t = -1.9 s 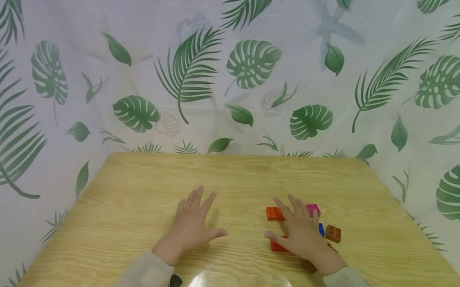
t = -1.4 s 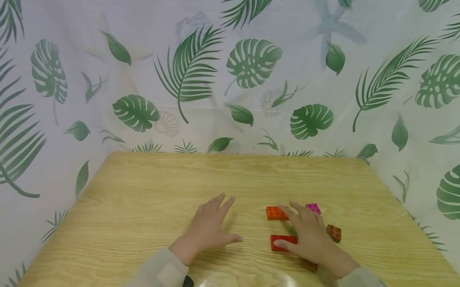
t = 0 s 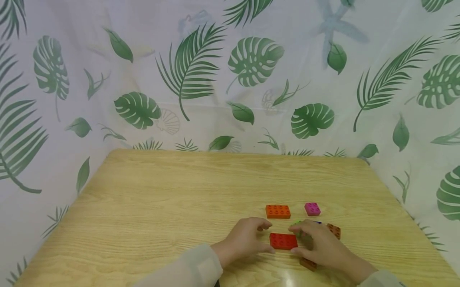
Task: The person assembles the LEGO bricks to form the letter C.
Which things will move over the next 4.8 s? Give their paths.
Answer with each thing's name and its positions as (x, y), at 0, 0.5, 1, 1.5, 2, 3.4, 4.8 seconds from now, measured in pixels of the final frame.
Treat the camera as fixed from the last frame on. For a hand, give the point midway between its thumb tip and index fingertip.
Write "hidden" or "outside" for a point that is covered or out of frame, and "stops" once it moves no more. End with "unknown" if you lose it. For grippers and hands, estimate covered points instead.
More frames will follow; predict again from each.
long red brick: (283, 241) (283, 241) (283, 241) (275, 238) (255, 238) (231, 232) (232, 232)
left hand: (277, 230) (279, 233) (278, 234) (271, 231) (253, 230) (232, 224) (232, 224)
right hand: (291, 233) (290, 233) (290, 234) (283, 230) (265, 230) (244, 225) (283, 223)

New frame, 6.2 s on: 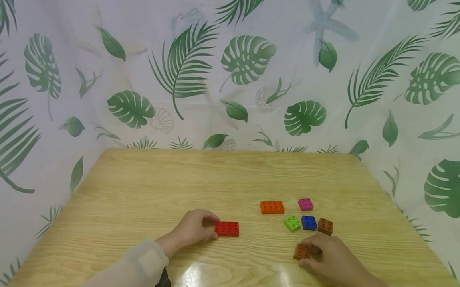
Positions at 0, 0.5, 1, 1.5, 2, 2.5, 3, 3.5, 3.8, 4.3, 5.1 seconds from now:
brown square brick: (302, 253) (294, 247) (274, 235) (254, 227) (244, 224) (239, 225) stops
right hand: (300, 244) (289, 237) (272, 227) (255, 219) (245, 217) (242, 217) (242, 219) (243, 217) (249, 217) (270, 219) (311, 226)

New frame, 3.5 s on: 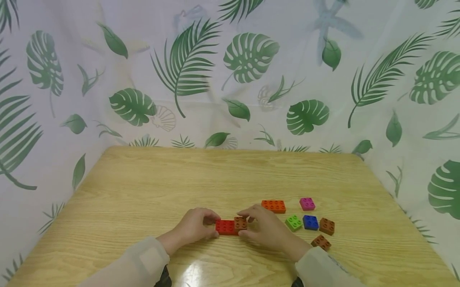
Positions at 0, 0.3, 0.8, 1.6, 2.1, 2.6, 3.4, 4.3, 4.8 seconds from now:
brown square brick: (321, 243) (321, 243) (321, 243) (321, 243) (321, 243) (321, 244) (292, 228) (248, 219) (227, 220)
right hand: (244, 217) (250, 216) (271, 218) (312, 226) (319, 234) (318, 236) (293, 222) (252, 214) (234, 214)

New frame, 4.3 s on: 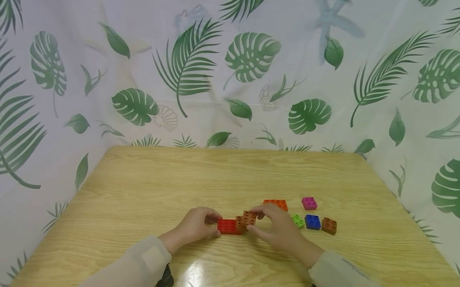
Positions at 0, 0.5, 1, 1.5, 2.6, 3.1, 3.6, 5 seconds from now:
brown square brick: (249, 218) (229, 219) (221, 221) (218, 221) stops
right hand: (253, 213) (235, 214) (228, 214) (226, 215) (225, 216) (224, 216) (231, 212) (307, 208)

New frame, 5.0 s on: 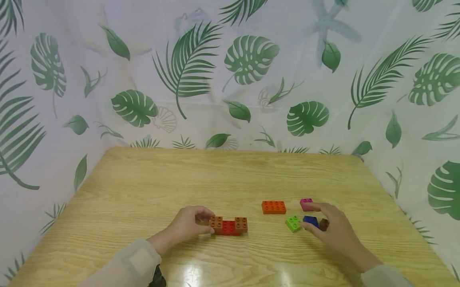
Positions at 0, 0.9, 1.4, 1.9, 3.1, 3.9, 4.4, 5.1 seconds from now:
brown square brick: (324, 225) (324, 225) (327, 227) (326, 213) (253, 208) (219, 216) (216, 218) (216, 219)
right hand: (305, 209) (323, 216) (325, 221) (325, 209) (257, 203) (227, 211) (224, 213) (225, 214)

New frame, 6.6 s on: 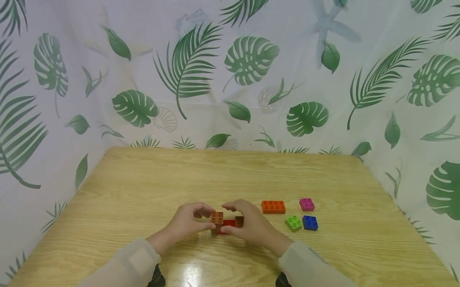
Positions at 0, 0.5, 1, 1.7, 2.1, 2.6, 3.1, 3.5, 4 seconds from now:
blue square brick: (310, 223) (310, 223) (310, 223) (310, 223) (310, 223) (306, 212) (278, 204) (252, 204) (226, 208)
right hand: (229, 211) (255, 208) (287, 209) (307, 214) (310, 215) (308, 207) (281, 200) (258, 201) (234, 205)

